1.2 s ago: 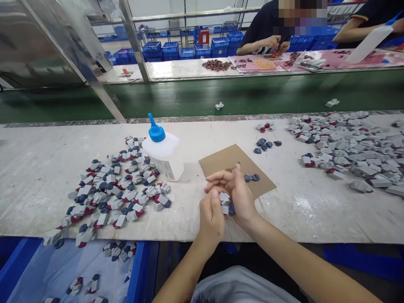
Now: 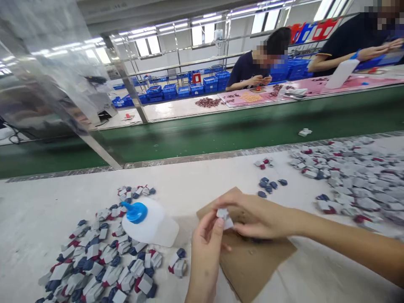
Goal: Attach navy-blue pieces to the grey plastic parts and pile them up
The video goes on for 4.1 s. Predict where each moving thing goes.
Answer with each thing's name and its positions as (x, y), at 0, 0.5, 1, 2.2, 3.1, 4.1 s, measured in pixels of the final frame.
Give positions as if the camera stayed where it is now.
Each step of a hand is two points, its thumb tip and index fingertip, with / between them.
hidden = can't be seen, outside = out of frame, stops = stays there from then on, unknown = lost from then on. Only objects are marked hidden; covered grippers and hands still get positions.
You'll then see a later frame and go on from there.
grey plastic part: (224, 219) (224, 259) (226, 270) (222, 268) (226, 276) hidden
grey plastic part: (305, 132) (305, 132) (305, 132) (305, 132) (305, 132) (228, 144)
navy-blue piece: hidden hidden (270, 186) (240, 225) (236, 268) (190, 246)
left hand: (220, 216)/(218, 208) (227, 257)/(219, 248) (232, 270)/(227, 256) (231, 273)/(222, 257) (238, 281)/(231, 267) (211, 252)/(209, 236)
right hand: (234, 218)/(211, 200) (272, 197)/(266, 188) (272, 194)/(271, 194) (244, 229)/(244, 232) (240, 271)/(235, 274) (226, 147)/(225, 142)

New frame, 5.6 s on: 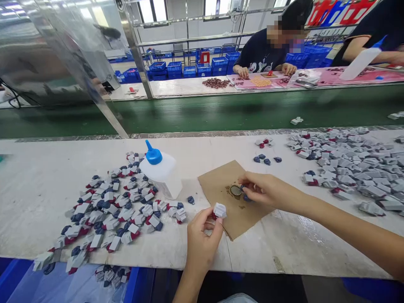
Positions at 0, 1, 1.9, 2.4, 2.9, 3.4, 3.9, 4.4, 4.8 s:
grey plastic part: (220, 210) (223, 213) (228, 215) (183, 205) (184, 212) (184, 220) stops
grey plastic part: (297, 120) (297, 120) (297, 120) (297, 120) (235, 134) (182, 227) (185, 231) (216, 215) (216, 219)
navy-blue piece: (191, 200) (191, 200) (191, 200) (191, 200) (191, 200) (187, 201) (197, 205) (241, 189) (235, 189)
navy-blue piece: (242, 185) (234, 204) (236, 213) (218, 213) (203, 214) (190, 215) stops
left hand: (219, 219)/(221, 209) (230, 219)/(227, 212) (232, 218)/(229, 214) (188, 210)/(193, 195) unknown
right hand: (246, 189)/(241, 187) (240, 202)/(231, 201) (240, 215)/(235, 217) (255, 125)/(256, 124) (235, 144)/(228, 138) (189, 202)/(191, 200) (200, 207)/(195, 206) (246, 188)/(237, 186) (243, 187)/(232, 186)

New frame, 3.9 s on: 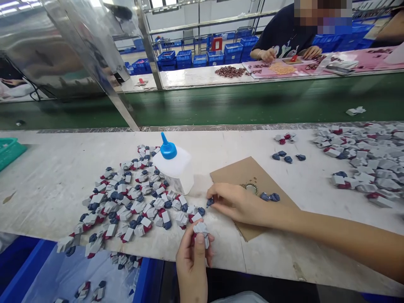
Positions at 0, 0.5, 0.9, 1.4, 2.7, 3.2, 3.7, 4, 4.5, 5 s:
grey plastic part: (201, 231) (230, 217) (231, 223) (236, 227) hidden hidden hidden hidden (144, 220) (144, 220)
grey plastic part: (355, 110) (355, 110) (355, 110) (355, 110) (355, 110) (355, 110) (279, 99) (298, 134) (225, 195) (224, 199)
navy-blue piece: (210, 202) (259, 188) (252, 187) (251, 218) hidden hidden hidden hidden (153, 215) (153, 215)
left hand: (200, 231)/(201, 222) (229, 218)/(225, 210) (242, 226)/(229, 219) (252, 233)/(236, 221) (176, 218)/(182, 211) unknown
right hand: (214, 205)/(209, 203) (265, 188)/(254, 185) (261, 186)/(249, 184) (260, 222)/(255, 216) unknown

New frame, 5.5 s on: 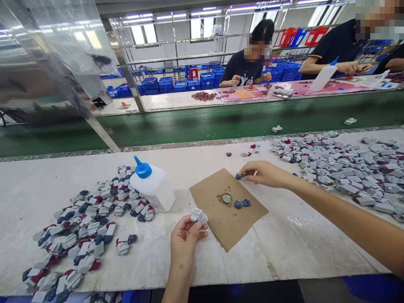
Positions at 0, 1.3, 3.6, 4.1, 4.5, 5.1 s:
grey plastic part: (199, 216) (208, 227) (152, 244) stops
grey plastic part: (276, 129) (276, 129) (216, 157) (195, 213) (196, 210) (199, 212)
navy-blue piece: (239, 176) (224, 213) (155, 234) stops
navy-blue piece: (244, 167) (244, 167) hidden (241, 178) (245, 179) (235, 188)
left hand: (202, 220)/(199, 217) (216, 232)/(210, 226) (199, 211)/(195, 200) (204, 212)/(203, 213) (201, 215)/(204, 215) (202, 217)/(205, 214)
right hand: (246, 177)/(240, 176) (229, 218)/(224, 212) (217, 163)/(210, 151) (240, 172)/(239, 171) (247, 182)/(239, 182) (235, 190)/(224, 184)

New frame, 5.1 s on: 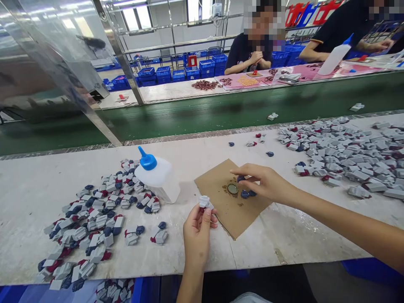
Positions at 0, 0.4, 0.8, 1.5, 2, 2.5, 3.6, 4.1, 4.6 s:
grey plastic part: (205, 203) (205, 204) (220, 210) (226, 215) (222, 217) (228, 230) (249, 222) (198, 196) (182, 207)
grey plastic part: (273, 116) (273, 116) (273, 116) (273, 116) (273, 116) (273, 116) (273, 116) (273, 116) (190, 121)
navy-blue piece: (241, 178) (231, 186) (234, 184) (235, 204) (231, 206) (237, 218) hidden hidden (184, 219)
left hand: (209, 208)/(212, 204) (210, 208)/(211, 205) (229, 215)/(225, 215) (238, 218)/(233, 216) (231, 218)/(227, 217) (231, 231)/(228, 223) (237, 229)/(248, 214) (197, 197)/(206, 211) (184, 210)/(180, 197)
right hand: (242, 180)/(230, 175) (235, 187)/(227, 186) (236, 187)/(232, 183) (240, 204)/(233, 197) (240, 208)/(236, 210) (247, 225)/(241, 229) (239, 172)/(228, 209) (209, 119)/(208, 126) (191, 128)/(192, 128)

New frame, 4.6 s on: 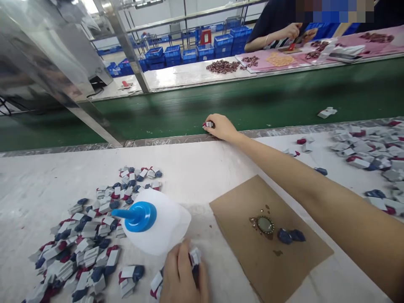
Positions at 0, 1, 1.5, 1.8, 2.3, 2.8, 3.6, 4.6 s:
grey plastic part: (209, 125) outside outside outside outside outside outside hidden
navy-blue piece: (321, 172) (324, 173) (326, 173) (306, 191) (264, 229) outside outside hidden
left hand: (196, 255)/(191, 236) (250, 288)/(243, 276) outside/(247, 293) outside/(251, 283) outside/(250, 290) outside outside (261, 229)/(259, 207)
right hand: (205, 128)/(206, 126) (326, 167)/(325, 160) (324, 174)/(313, 170) (324, 186)/(304, 176) (281, 232)/(259, 226) outside outside (377, 197)/(367, 195)

